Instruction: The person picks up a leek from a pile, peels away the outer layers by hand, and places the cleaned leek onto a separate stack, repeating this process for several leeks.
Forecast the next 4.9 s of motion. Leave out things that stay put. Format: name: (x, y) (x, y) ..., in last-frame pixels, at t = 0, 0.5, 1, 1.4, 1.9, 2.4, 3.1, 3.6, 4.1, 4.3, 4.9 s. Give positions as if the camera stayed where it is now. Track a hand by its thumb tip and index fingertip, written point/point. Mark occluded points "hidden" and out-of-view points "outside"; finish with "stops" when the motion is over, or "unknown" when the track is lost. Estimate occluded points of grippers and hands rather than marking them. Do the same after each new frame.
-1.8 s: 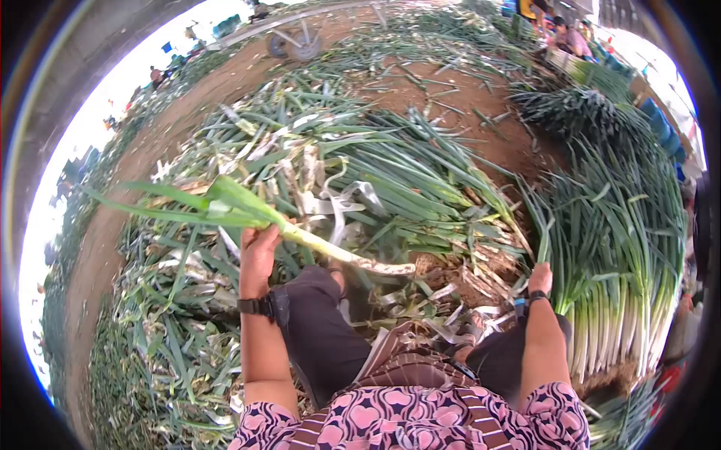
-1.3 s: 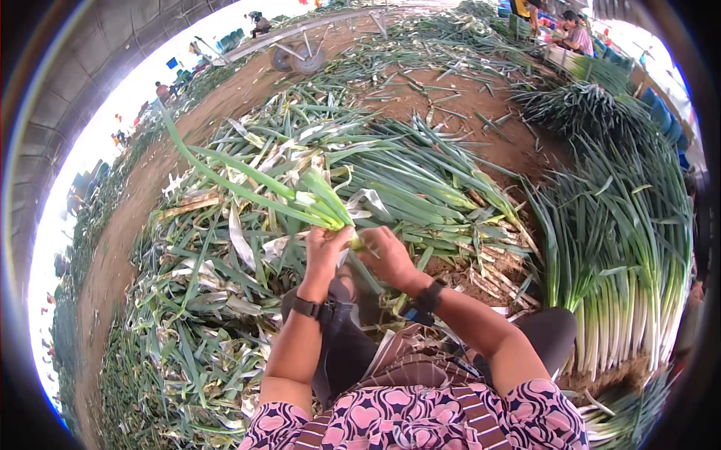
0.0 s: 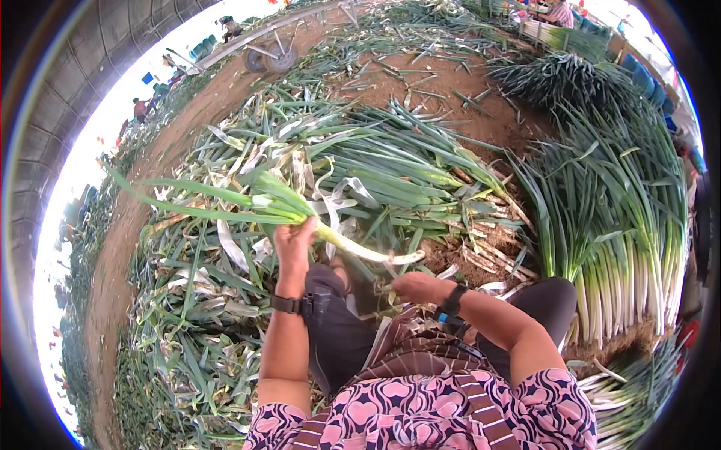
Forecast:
leek with a curved white stalk: (315, 226) (268, 212) (310, 216) (318, 215) (323, 221) (318, 223) (257, 228) (267, 231) (290, 222) (301, 224) (322, 225)
left hand: (312, 218)/(307, 212) (260, 201)/(255, 194) (305, 205)/(300, 197) (315, 205)/(310, 196) (321, 210)/(318, 202) (314, 217)/(305, 201) (252, 215)/(235, 209) (263, 218)/(247, 212) (281, 210)/(286, 204) (284, 215)/(301, 204) (297, 211)/(319, 205)
right hand: (403, 298)/(399, 290) (443, 302)/(443, 298) (368, 261)/(365, 253) (374, 267)/(372, 262) (379, 266)/(382, 264) (408, 242)/(407, 240) (445, 266)/(454, 256) (434, 282)/(438, 279) (349, 264)/(344, 239) (345, 252)/(342, 233) (350, 241)/(359, 237)

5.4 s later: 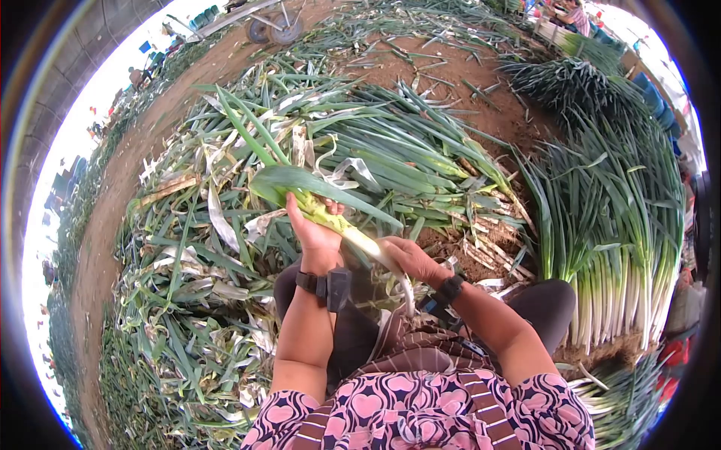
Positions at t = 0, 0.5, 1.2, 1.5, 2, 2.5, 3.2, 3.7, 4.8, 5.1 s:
leek with a curved white stalk: (329, 220) (331, 222) (329, 225) (328, 226) (328, 227) (306, 227) (283, 228) (282, 229) (315, 229) (330, 225)
left hand: (287, 193)/(315, 189) (287, 196)/(313, 196) (281, 198)/(307, 199) (280, 199)/(305, 199) (280, 200)/(306, 200) (254, 207)/(279, 202) (231, 219)/(251, 212) (232, 219)/(253, 213) (267, 201)/(290, 200) (289, 196)/(314, 197)
right hand: (383, 245)/(375, 244) (386, 251)/(385, 246) (405, 242)/(401, 246) (387, 264)/(391, 256) (392, 253)/(395, 252) (457, 238)/(455, 241) (401, 267)/(404, 260) (396, 272)/(404, 270) (372, 255)/(369, 246) (351, 235)/(353, 226)

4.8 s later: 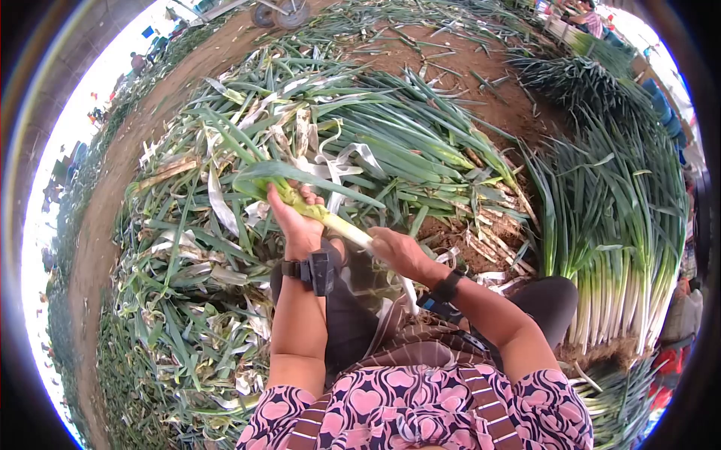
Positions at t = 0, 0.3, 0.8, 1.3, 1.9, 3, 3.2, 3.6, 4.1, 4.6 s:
leek with a curved white stalk: (319, 214) (335, 211) (344, 212) (354, 216) (355, 219) (289, 210) (298, 208) (336, 214) (339, 214) (325, 214)
left hand: (270, 183)/(293, 184) (293, 179)/(318, 181) (300, 177)/(325, 180) (311, 175)/(336, 181) (311, 178)/(335, 184) (230, 196)/(248, 180) (242, 194)/(263, 189) (290, 187)/(317, 191) (290, 179)/(318, 178) (273, 180)/(300, 177)
right hand: (377, 242)/(374, 234) (355, 221)/(358, 212) (366, 218)/(361, 219) (391, 229)/(383, 235) (395, 256)/(394, 248) (486, 242)/(486, 240) (403, 258)/(401, 241) (353, 236)/(357, 228) (382, 235)/(378, 248) (403, 239)/(394, 247)

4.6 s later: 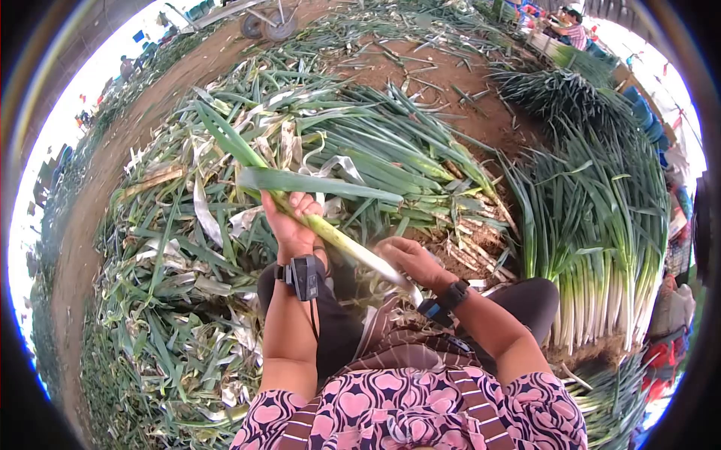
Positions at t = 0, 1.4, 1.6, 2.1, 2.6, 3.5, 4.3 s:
leek with a curved white stalk: (312, 222) (318, 225) (327, 224) (331, 224) (339, 227) (292, 221) (264, 220)
left hand: (262, 187)/(288, 185) (273, 184)/(299, 186) (281, 183)/(308, 188) (289, 188)/(315, 196) (299, 184)/(322, 192) (240, 198)/(260, 194) (215, 213)/(234, 207)
right hand: (386, 246)/(378, 253) (382, 271)/(379, 268) (372, 263)/(372, 250) (368, 248)/(370, 245) (386, 258)/(393, 261) (396, 267)/(391, 282) (440, 290)/(443, 282)

